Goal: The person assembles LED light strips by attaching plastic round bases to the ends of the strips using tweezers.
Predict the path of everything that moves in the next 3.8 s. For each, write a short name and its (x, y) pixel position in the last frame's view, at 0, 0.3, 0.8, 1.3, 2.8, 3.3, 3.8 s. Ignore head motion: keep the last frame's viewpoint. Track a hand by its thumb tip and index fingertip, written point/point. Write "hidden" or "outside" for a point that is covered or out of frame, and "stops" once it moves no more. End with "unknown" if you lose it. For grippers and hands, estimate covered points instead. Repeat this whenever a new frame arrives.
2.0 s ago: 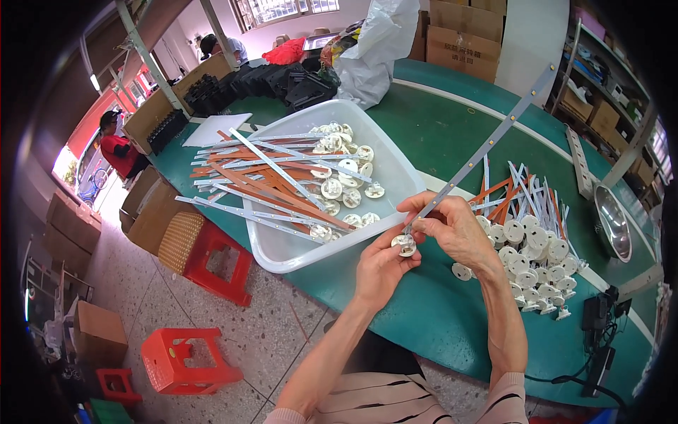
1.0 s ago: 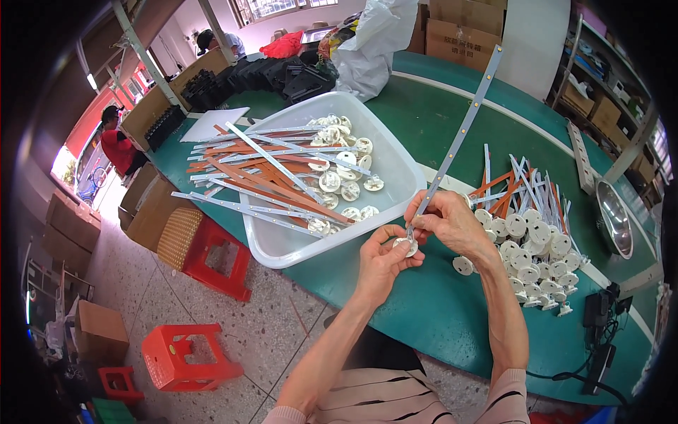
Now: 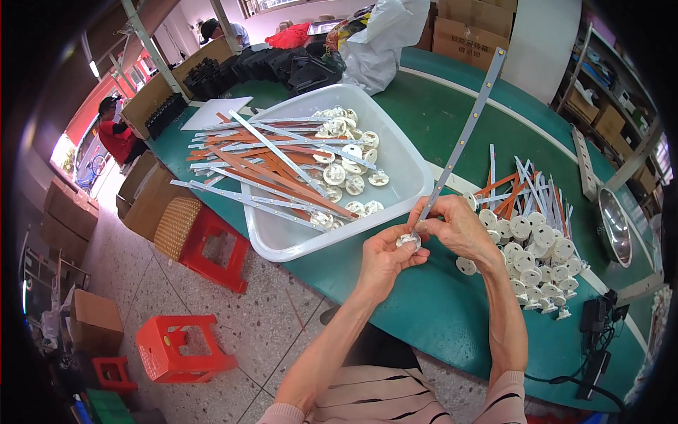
LED strip with round white base: (463, 141) (462, 143) (457, 148) (492, 177) (450, 150) (426, 151) (477, 138)
left hand: (414, 241)/(418, 228) (416, 243)/(423, 233) (414, 246)/(422, 237) (414, 249)/(422, 237) (415, 247)/(417, 228) (412, 249)/(416, 227) (413, 238)/(408, 213)
right hand: (421, 228)/(417, 228) (418, 229)/(415, 231) (417, 234)/(413, 235) (420, 240)/(415, 238) (416, 239)/(416, 231) (414, 237)/(412, 229) (463, 208)/(460, 189)

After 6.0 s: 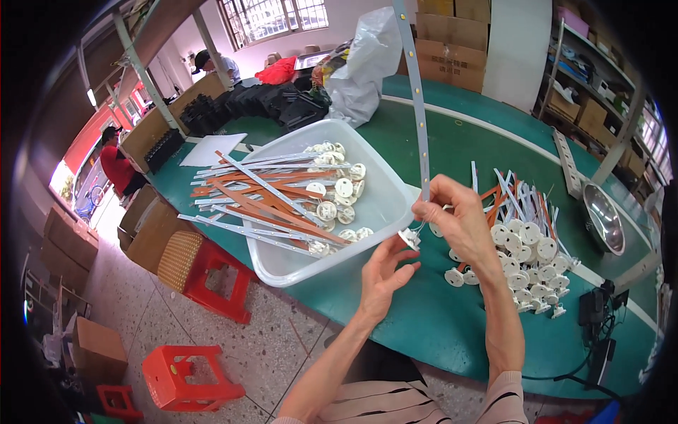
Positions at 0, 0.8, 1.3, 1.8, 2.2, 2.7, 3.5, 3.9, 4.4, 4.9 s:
LED strip with round white base: (421, 114) (439, 149) (437, 150) (430, 159) (423, 158) (421, 158) (426, 161) stops
left hand: (412, 267)/(404, 233) (406, 259)/(404, 233) (404, 259)/(404, 235) (402, 260)/(395, 244) (400, 261)/(388, 249) (396, 257)/(389, 250) (393, 255)/(393, 245) stops
right hand: (417, 203)/(423, 204) (405, 231)/(404, 228) (407, 228)/(406, 224) (402, 232)/(400, 229) (397, 234)/(395, 228) (396, 235)/(399, 231) (393, 234)/(403, 233) (395, 235)/(402, 233) (394, 237)/(397, 233) (393, 240)/(396, 235)

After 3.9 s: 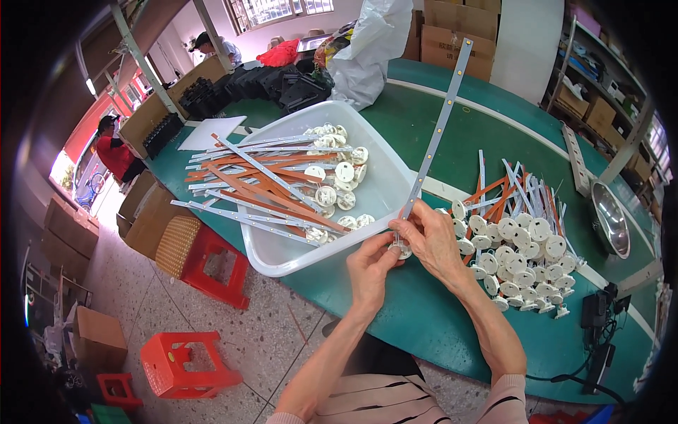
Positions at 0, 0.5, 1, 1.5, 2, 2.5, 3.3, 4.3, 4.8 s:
LED strip with round white base: (433, 145) (433, 145) (433, 146) (445, 151) (439, 153) (441, 155) (460, 169) (474, 183) (475, 193)
right hand: (397, 224)/(404, 221) (396, 226)/(399, 222) (395, 229)/(398, 224) (393, 232)/(395, 226) (395, 234)/(395, 227) (399, 234)/(399, 232) (402, 237)/(401, 233) (401, 240)/(402, 238) (400, 242)/(403, 240)

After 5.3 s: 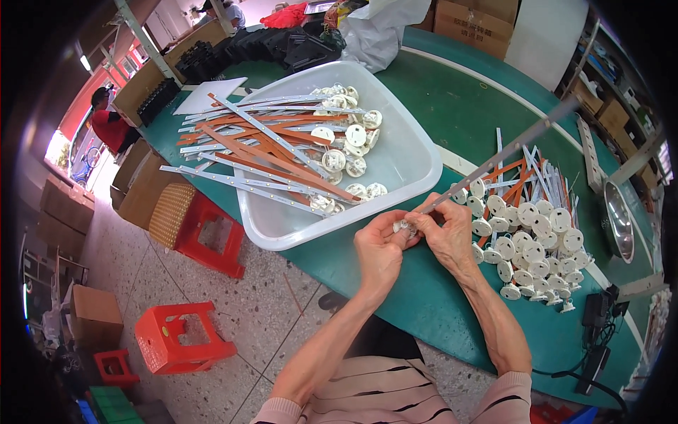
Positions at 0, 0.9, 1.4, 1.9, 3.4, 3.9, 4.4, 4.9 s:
LED strip with round white base: (494, 161) (493, 163) (485, 159) (497, 167) (490, 164) (492, 178) (485, 171) (486, 169)
right hand: (411, 217)/(413, 216) (413, 222)/(424, 225) (417, 218)/(421, 219) (419, 216)/(420, 222) (417, 211)/(417, 216) (422, 219)/(420, 224) (422, 217)/(422, 220) (423, 215)/(422, 215)

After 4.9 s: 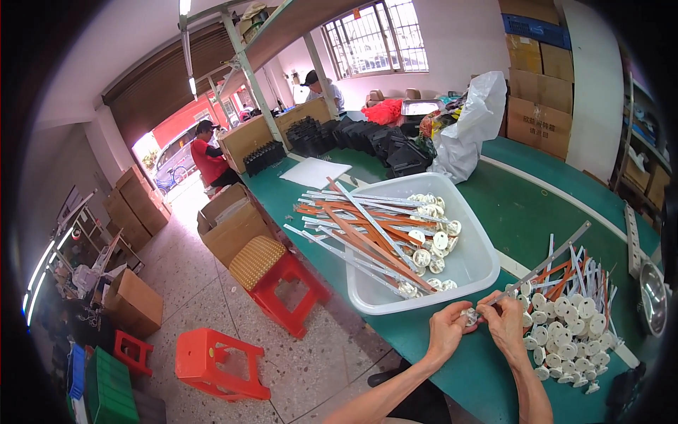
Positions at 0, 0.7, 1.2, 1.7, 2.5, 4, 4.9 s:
LED strip with round white base: (535, 271) (534, 274) (537, 254) (628, 239) hidden hidden hidden
LED strip with round white base: hidden hidden hidden hidden hidden (388, 236) (546, 234)
left hand: (465, 317)/(471, 304) (465, 319)/(470, 305) (466, 312)/(470, 299) (467, 307)/(468, 300) (472, 313)/(475, 307) (479, 324)/(483, 317) (480, 324)/(486, 302)
right hand: (482, 307)/(481, 308) (482, 309)/(480, 311) (488, 301)/(488, 300) (616, 262)/(621, 240) (539, 263)/(536, 253) (421, 265)/(422, 261) (492, 303)/(494, 299)

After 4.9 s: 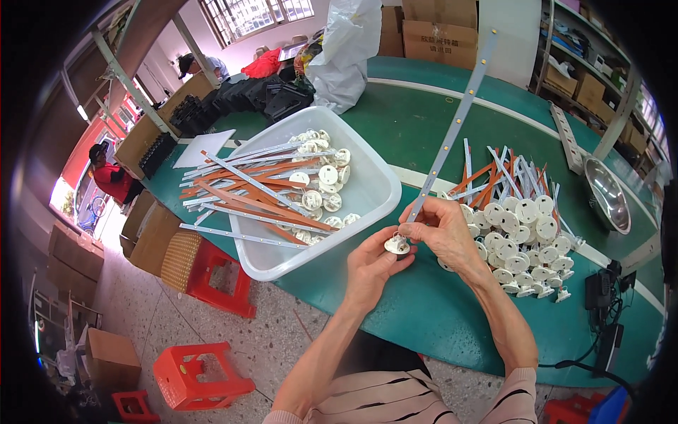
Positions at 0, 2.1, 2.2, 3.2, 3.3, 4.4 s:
LED strip with round white base: (450, 137) (448, 160) (447, 161) (463, 171) (456, 167) (463, 173)
right hand: (403, 229)/(405, 223) (403, 238)/(401, 239) (402, 238)/(400, 239) (401, 243)/(401, 243) (401, 244)/(401, 243) (402, 240)/(406, 239)

